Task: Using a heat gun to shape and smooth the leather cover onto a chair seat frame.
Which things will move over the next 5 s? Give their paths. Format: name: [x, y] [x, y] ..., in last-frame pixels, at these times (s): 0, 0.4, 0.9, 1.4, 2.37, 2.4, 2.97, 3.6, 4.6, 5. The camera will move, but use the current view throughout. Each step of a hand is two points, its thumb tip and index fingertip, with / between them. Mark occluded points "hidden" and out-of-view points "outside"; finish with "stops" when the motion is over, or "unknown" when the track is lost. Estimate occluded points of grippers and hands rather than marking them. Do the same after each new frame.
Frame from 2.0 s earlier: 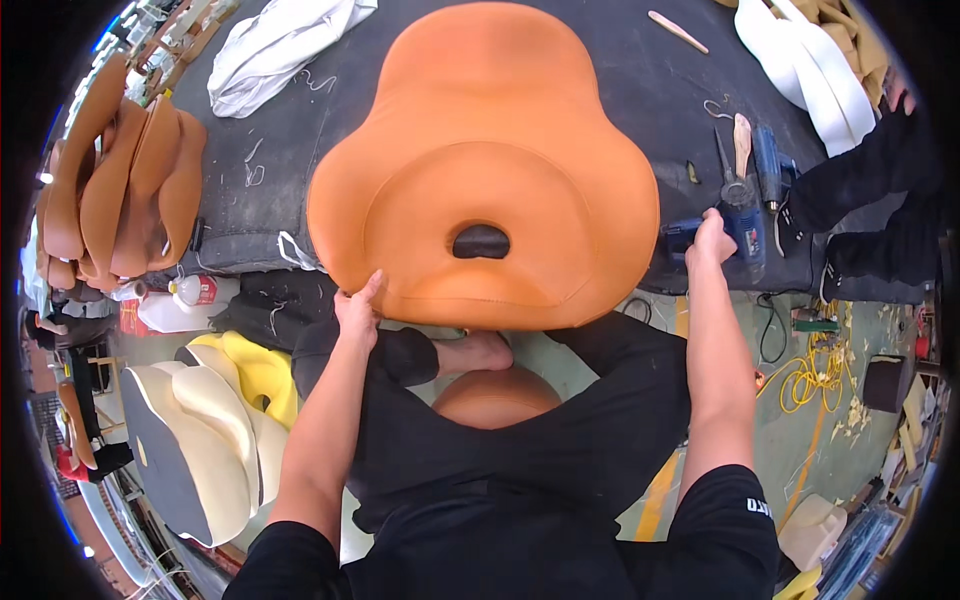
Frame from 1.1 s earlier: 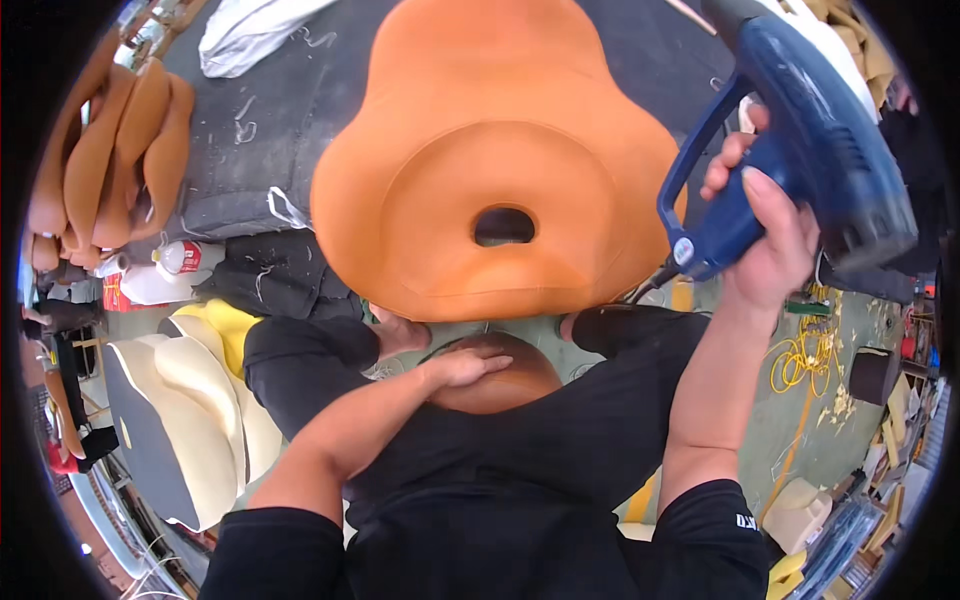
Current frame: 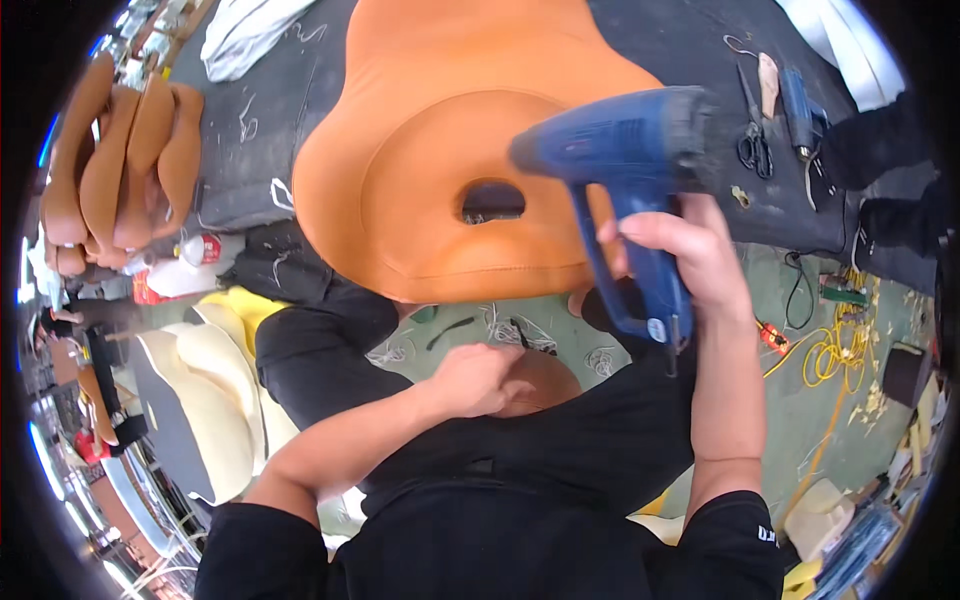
blue heat gun: [627, 157] [572, 183] [563, 167] [553, 161] [563, 162] [566, 164] [565, 162] [678, 90] [463, 145] [464, 149]
left hand: [525, 387]/[514, 360] [485, 320]/[475, 249] [498, 309]/[491, 231] [490, 304]/[498, 238] [495, 280]/[501, 235] [498, 280]/[504, 233] [498, 277]/[507, 229] [496, 316]/[476, 241] [534, 274]/[526, 233] [536, 276]/[532, 241]
right hand: [634, 221]/[614, 190] [577, 221]/[566, 229] [563, 205]/[559, 206] [558, 199]/[554, 203] [567, 200]/[564, 207] [569, 203]/[566, 209] [570, 199]/[567, 205] [657, 162]/[653, 134] [480, 157]/[498, 133] [482, 162]/[505, 136]

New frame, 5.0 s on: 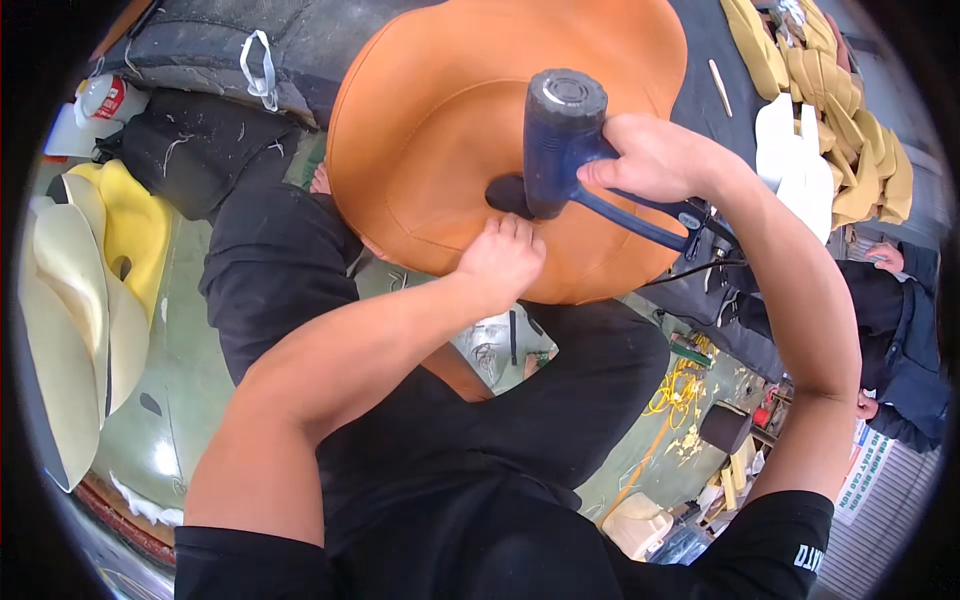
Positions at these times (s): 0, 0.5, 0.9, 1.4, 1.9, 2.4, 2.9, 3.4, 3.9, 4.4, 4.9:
blue heat gun: [564, 145] [562, 142] [556, 142] [543, 145] [543, 146] [661, 140] [683, 177] [586, 151] [763, 197] [782, 301] [775, 305]
left hand: [515, 274]/[523, 240] [520, 264]/[525, 230] [519, 267]/[526, 232] [518, 266]/[525, 233] [518, 264]/[528, 227] [492, 284]/[524, 219] [481, 290]/[518, 224] [486, 287]/[520, 230] [502, 240]/[518, 183] [515, 214]/[513, 207] [519, 234]/[508, 236]
right hand: [590, 174]/[601, 160] [584, 169]/[597, 161] [583, 166]/[598, 158] [573, 166]/[593, 162] [573, 171]/[594, 167] [686, 175]/[687, 177] [699, 210]/[693, 208] [598, 179]/[604, 174] [788, 242]/[771, 233] [765, 305]/[767, 284] [758, 304]/[760, 285]

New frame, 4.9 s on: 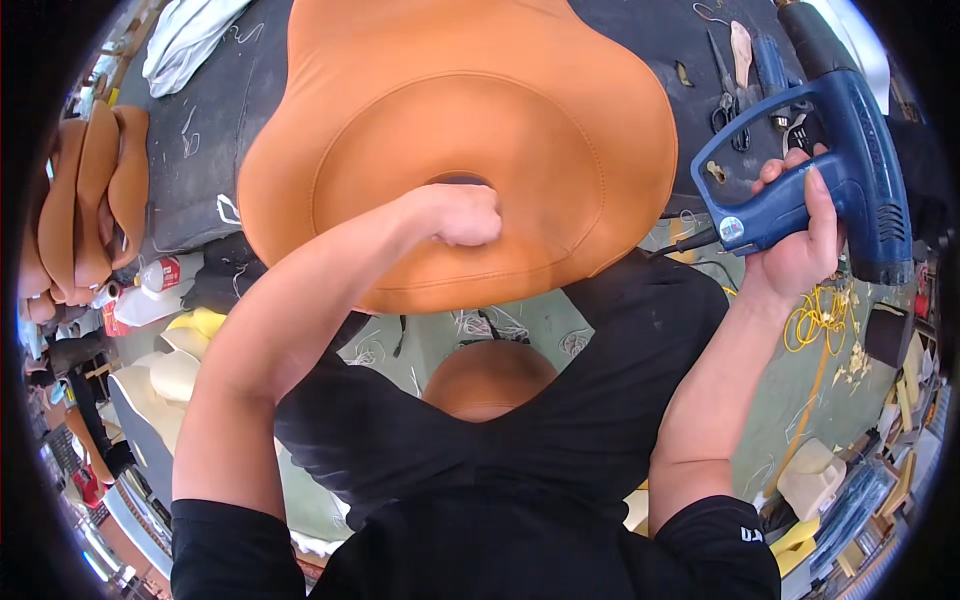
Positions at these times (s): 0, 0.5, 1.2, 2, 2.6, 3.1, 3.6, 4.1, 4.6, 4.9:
orange leather chair seat: [454, 111] [454, 111] [454, 111] [454, 111] [454, 111] [454, 111] [454, 111] [454, 111] [474, 102] [508, 115]
blue heat gun: [843, 168] [839, 166] [828, 161] [814, 158] [814, 127] [748, 80] [752, 97] [768, 99] [758, 117] [706, 118]
left hand: [477, 233]/[471, 240] [482, 210]/[478, 218] [538, 219]/[478, 232] [433, 326]/[407, 286] [421, 275]/[414, 283] [485, 320]/[464, 237] [471, 304]/[463, 240] [431, 297]/[389, 236] [366, 244]/[320, 228] [425, 290]/[367, 260]
right hand: [813, 177]/[808, 143] [806, 172]/[800, 147] [799, 169]/[794, 153] [776, 167]/[770, 155] [769, 168]/[777, 131] [699, 156]/[719, 96] [685, 155]/[716, 91] [702, 166]/[731, 100] [707, 185]/[720, 148] [672, 213]/[690, 160]

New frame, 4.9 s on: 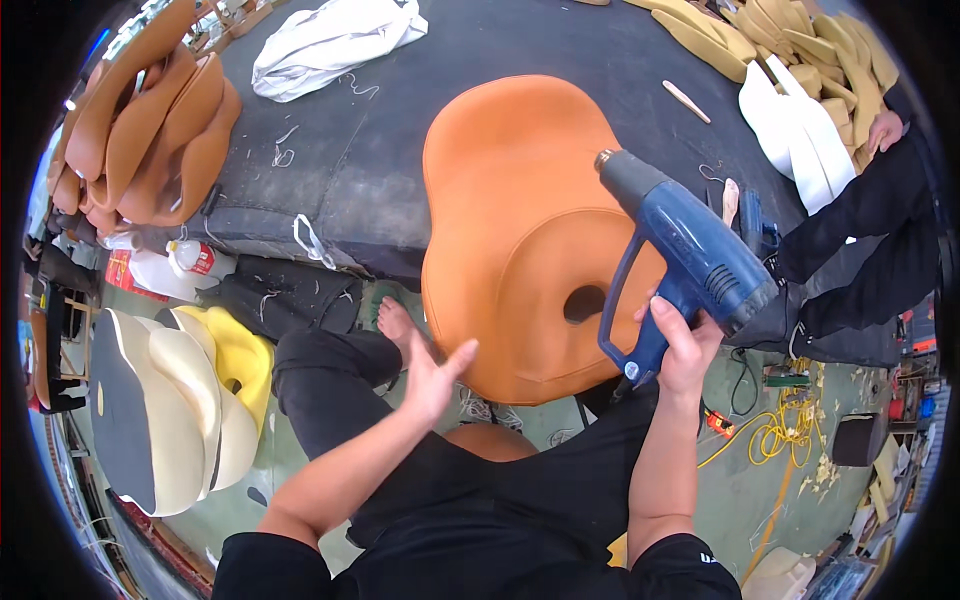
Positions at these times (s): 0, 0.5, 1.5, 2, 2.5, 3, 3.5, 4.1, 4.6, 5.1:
blue heat gun: [684, 247] [560, 137] [476, 126] [525, 124] [541, 78] [517, 82] [505, 136] [485, 126] [474, 104] [464, 115]
left hand: [477, 346]/[425, 316] [480, 317]/[412, 267] [473, 266]/[440, 257] [474, 259]/[440, 247] [470, 255]/[440, 244] [472, 255]/[443, 244] [473, 258]/[443, 243] [465, 282]/[410, 227] [457, 274]/[403, 224] unknown
right hand: [661, 297]/[673, 271] [579, 195]/[570, 167] [500, 171]/[506, 156] [528, 171]/[540, 162] [533, 129]/[548, 124] [528, 128]/[537, 114] [539, 190]/[533, 166] [520, 170]/[530, 150] [504, 142]/[517, 130] [493, 143]/[504, 138]

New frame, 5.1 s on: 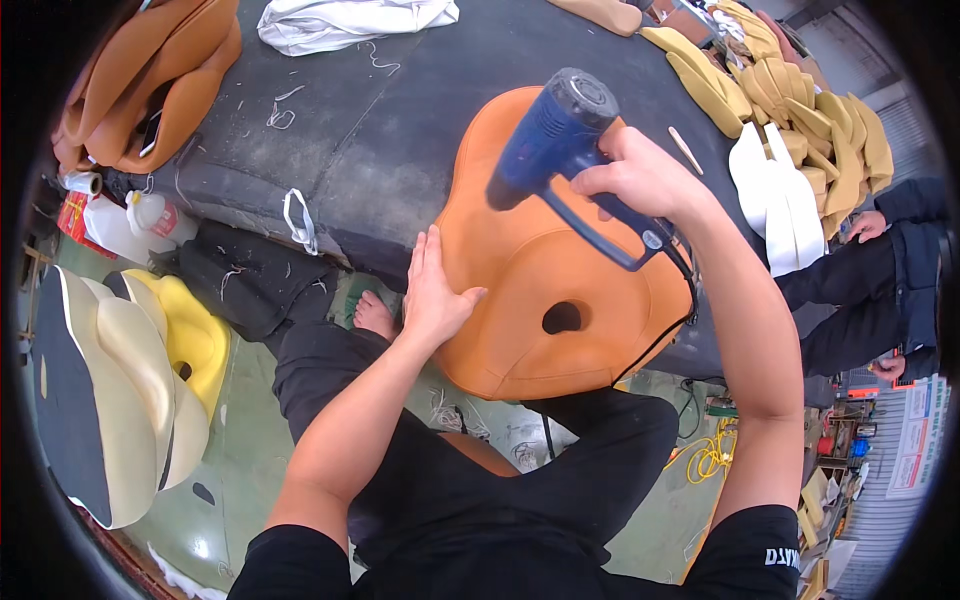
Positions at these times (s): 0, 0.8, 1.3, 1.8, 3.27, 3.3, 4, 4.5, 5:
orange leather chair seat: hidden hidden hidden [552, 248] [573, 197] stops
blue heat gun: [555, 142] [597, 148] [587, 134] [546, 133] [301, 231] [300, 228] [285, 231] [298, 222] [297, 217]
right hand: [581, 182]/[584, 178] [610, 197]/[613, 190] [594, 183]/[601, 168] [563, 174]/[567, 165] [552, 204]/[556, 173] [567, 203]/[570, 174] [539, 194]/[546, 155] [583, 217]/[593, 193] [562, 165]/[576, 135]

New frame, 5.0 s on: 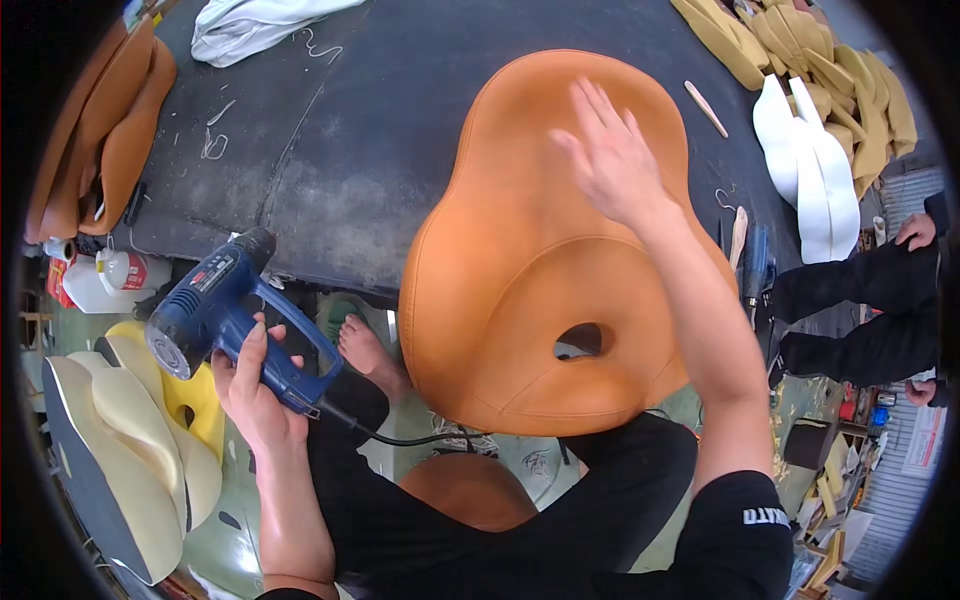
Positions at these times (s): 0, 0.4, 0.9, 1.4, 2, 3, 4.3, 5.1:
orange leather chair seat: [567, 249] [567, 249] [567, 249] [567, 249] [567, 249] [567, 249] [595, 314] [585, 325]
blue heat gun: [213, 306] [225, 302] [230, 300] [222, 303] [218, 303] [220, 303] [783, 374] [662, 255]
left hand: [253, 329]/[242, 319] [261, 326]/[251, 315] [268, 325]/[257, 315] [268, 323]/[256, 311] [273, 320]/[256, 308] [265, 334]/[244, 319] [478, 367]/[403, 314] [478, 371]/[413, 304]
right hand: [552, 152]/[570, 106] [526, 145]/[549, 89] [594, 189]/[605, 158] [576, 184]/[583, 139] [606, 201]/[619, 172] [606, 226]/[631, 200] [757, 451]/[746, 398] [661, 347]/[651, 313]

